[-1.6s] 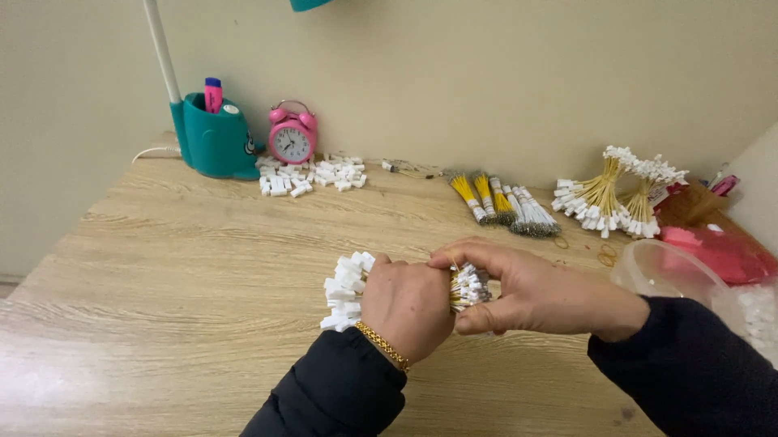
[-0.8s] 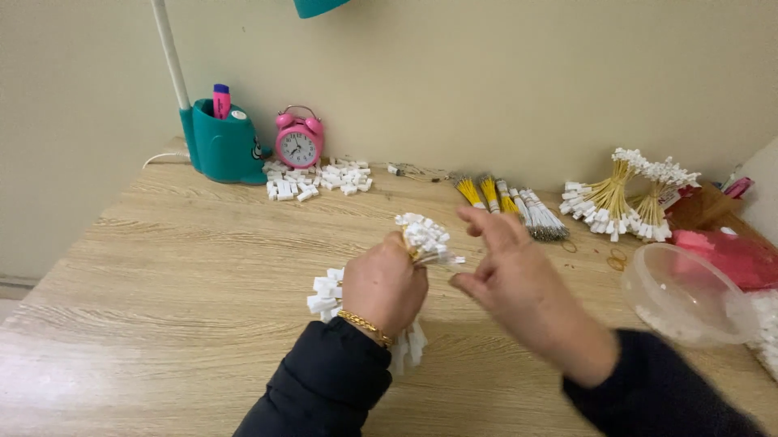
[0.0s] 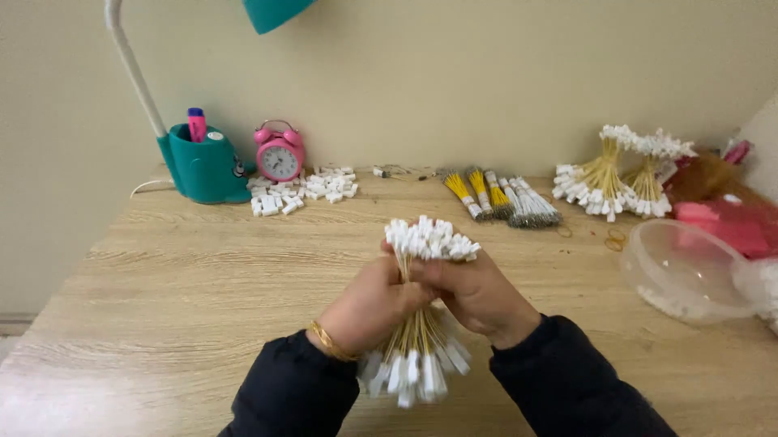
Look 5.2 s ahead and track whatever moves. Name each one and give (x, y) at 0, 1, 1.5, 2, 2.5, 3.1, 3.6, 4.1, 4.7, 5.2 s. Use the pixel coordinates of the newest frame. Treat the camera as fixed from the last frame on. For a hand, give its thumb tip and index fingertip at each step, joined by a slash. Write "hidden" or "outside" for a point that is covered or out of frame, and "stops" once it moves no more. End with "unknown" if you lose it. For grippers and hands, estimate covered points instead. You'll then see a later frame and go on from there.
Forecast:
yellow and white wire bundle with white connectors: (419, 303) (454, 283) (465, 273) (749, 134) (744, 148) (579, 161) (551, 167) stops
bundle of white wires with metal tips: (536, 200) (536, 200) (536, 200) (536, 200) (532, 189) (517, 196) (520, 208) (516, 206) (581, 133) (458, 210)
printed paper wrapper: hidden hidden hidden hidden hidden hidden hidden (511, 193) (590, 104) (485, 197)
paper-wrapped yellow wire bundle: (462, 194) (462, 194) (462, 194) (462, 194) (462, 194) (446, 195) stops
paper-wrapped yellow wire bundle: (480, 192) (480, 192) (480, 192) (480, 192) (480, 192) (459, 199) (461, 193) stops
paper-wrapped yellow wire bundle: (497, 195) (497, 195) (497, 195) (497, 195) (497, 195) (474, 201) stops
paper-wrapped white wire bundle: (513, 200) (513, 200) (513, 200) (513, 200) (511, 186) (491, 195) stops
paper-wrapped white wire bundle: (525, 202) (525, 202) (525, 202) (525, 202) (523, 185) (506, 194) (505, 203) stops
left hand: (437, 288)/(441, 288) (434, 336)/(401, 252) (438, 335)/(405, 256) (511, 248)/(522, 208) (564, 229)/(557, 214) (533, 237)/(532, 226) (513, 239)/(511, 200) (511, 236)/(490, 199) (496, 224)/(480, 196) (382, 218)/(368, 194)
right hand: (413, 275)/(394, 242) (454, 293)/(456, 242) (467, 259)/(457, 248) (773, 108)/(733, 114) (763, 128)/(725, 142) (574, 140)/(580, 151) (541, 166)/(581, 155) (513, 203)/(518, 207) (570, 141)/(570, 133) (458, 219)/(459, 207)

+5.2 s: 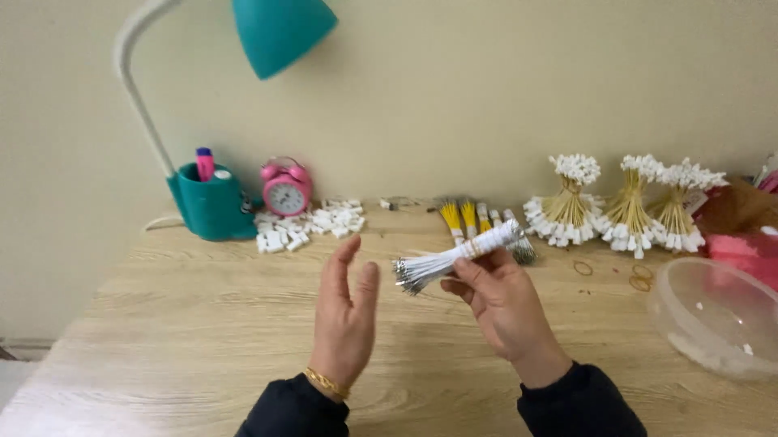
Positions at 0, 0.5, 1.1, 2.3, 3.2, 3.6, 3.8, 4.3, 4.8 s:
bundle of white wires with metal tips: (459, 255) (402, 293) (402, 296) (407, 301) (407, 310) (385, 298) (394, 302) (364, 288) (361, 289)
printed paper wrapper: (489, 240) (408, 268) (407, 276) (413, 288) (424, 308) (398, 282) (408, 292) (374, 271) (367, 273)
tan rubber band: (473, 248) (398, 283) (400, 286) (403, 299) (437, 301) (396, 304) (412, 284) (467, 276) (560, 273)
left hand: (374, 268)/(362, 239) (417, 322)/(420, 306) (405, 305)/(418, 295) (411, 316)/(408, 300) (395, 320)/(407, 297) (381, 300)/(396, 286) (394, 312)/(401, 297) (364, 293)/(378, 284) (364, 312)/(365, 300)
right hand: (461, 264)/(462, 250) (426, 283)/(415, 279) (413, 289)/(412, 289) (418, 305)/(424, 307) (443, 289)/(438, 295) (410, 309)/(401, 306) (425, 289)/(417, 289) (479, 269)/(478, 274) (564, 266)/(562, 266)

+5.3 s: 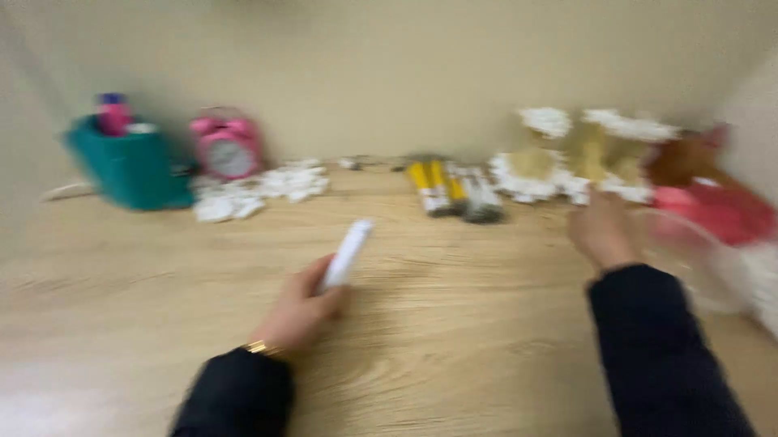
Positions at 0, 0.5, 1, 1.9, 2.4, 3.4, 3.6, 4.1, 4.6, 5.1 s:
bundle of white wires with metal tips: (342, 262) (356, 296) (369, 290) (384, 303) (365, 328) (368, 314) (381, 321) (391, 335) stops
printed paper wrapper: (350, 246) (369, 282) (383, 278) (458, 220) (340, 299) hidden hidden hidden hidden hidden
tan rubber band: (560, 232) (576, 234) stops
left hand: (346, 289)/(350, 261) (360, 302)/(376, 272) (370, 310)/(371, 259) (370, 328)/(380, 284) (319, 298)/(341, 283) (304, 290)/(300, 252) (318, 281)/(323, 262) (256, 225)/(262, 212) (353, 290)/(357, 282) (346, 258)/(344, 267)
right hand: (578, 214)/(583, 199) (374, 290)/(364, 262) (387, 279)/(383, 269) (468, 205)/(470, 195) (366, 301)/(345, 269) (355, 349)/(355, 295) (379, 297)/(372, 288) (365, 306)/(368, 308) (377, 302)/(385, 308) (352, 261)/(355, 259)

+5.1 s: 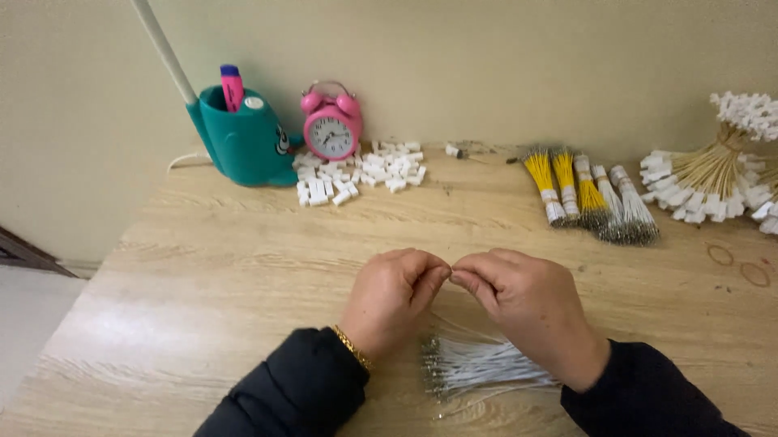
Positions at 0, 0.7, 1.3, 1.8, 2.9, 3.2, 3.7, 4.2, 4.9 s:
pile of white plastic connectors: (393, 166) (413, 162) (387, 184) (379, 229) (369, 235) (373, 232) (371, 234) (372, 228) (366, 262)
single white wire: (459, 271) (488, 232) (492, 237) (494, 236) (482, 245) (484, 245) (479, 250) (478, 256) (484, 247)
left hand: (446, 272)/(442, 279) (433, 184)/(435, 153) (423, 181)/(420, 171) (429, 171)/(426, 150) (409, 197)/(400, 184) (417, 172)/(394, 156) (419, 183)/(393, 169) (410, 159)/(381, 156) (429, 227)/(421, 198)
right hand: (455, 278)/(457, 275) (490, 239)/(490, 235) (493, 240)/(492, 238) (494, 240)/(494, 239) (486, 251)/(483, 251) (487, 251)/(485, 251) (483, 255)/(481, 255) (479, 260)/(479, 258) (489, 257)/(485, 253)

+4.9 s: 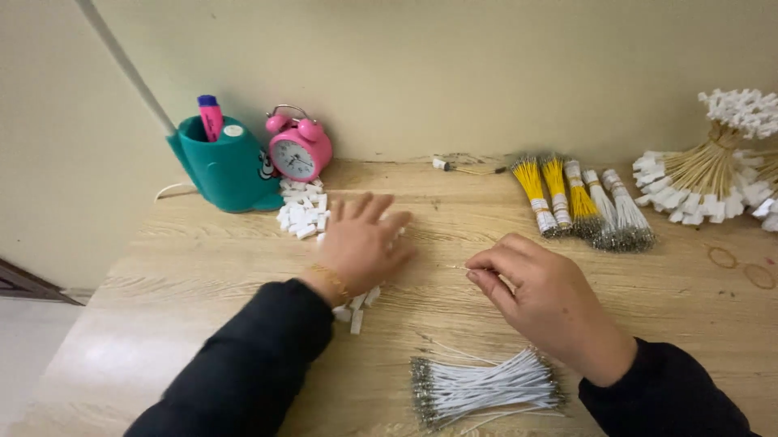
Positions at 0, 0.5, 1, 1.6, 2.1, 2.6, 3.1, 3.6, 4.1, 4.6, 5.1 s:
pile of white plastic connectors: (355, 285) (334, 277) (347, 284) (324, 272) (327, 307) stops
single white wire: (469, 268) (521, 422) (464, 435) (496, 410) (520, 418) (496, 407) (505, 404) (505, 406) (524, 412) (508, 430) (506, 430)
left hand: (417, 246)/(409, 216) (400, 283)/(399, 266) (378, 297)/(374, 286) (380, 292)/(384, 278) (457, 340)/(460, 312) (455, 340)/(455, 311) (455, 345)/(457, 316) (441, 332)/(453, 313) (442, 332)/(450, 312) (438, 328)/(444, 312) (438, 328)/(440, 309)
right hand: (474, 278)/(471, 273) (488, 335)/(485, 332) (470, 299)/(466, 300) (493, 324)/(485, 339) (492, 328)/(486, 340) (486, 331)/(489, 351) (487, 330)/(495, 356) (489, 334)/(498, 356) (493, 345)/(482, 341) (491, 327)/(485, 336) (491, 334)/(491, 339)

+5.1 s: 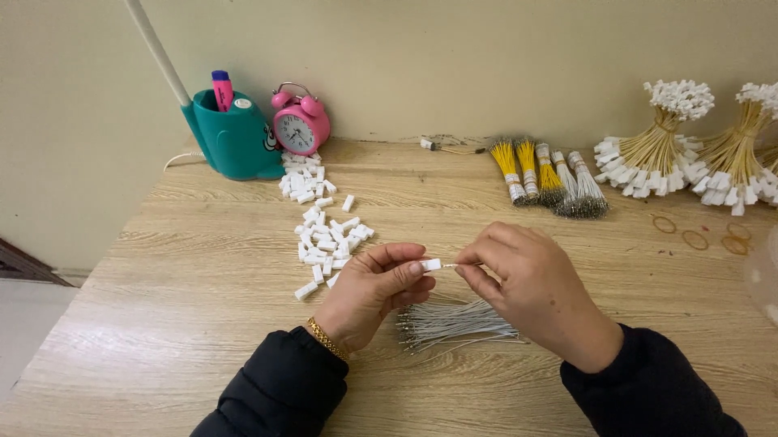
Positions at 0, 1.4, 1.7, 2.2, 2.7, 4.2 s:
single white wire: (458, 265) (443, 262) (435, 228) (450, 232) stops
white plastic connector: (432, 265) (430, 265) (419, 236) (424, 224) stops
left hand: (419, 267)/(422, 254) (418, 266)/(414, 247) (402, 250)/(401, 236) (365, 254)/(364, 246) (366, 255)/(367, 241) (380, 226)/(376, 218)
right hand: (462, 263)/(461, 267) (444, 266)/(446, 275) (437, 242)/(439, 245) (439, 261)/(441, 260) (439, 296)/(449, 304) (455, 249)/(449, 251)

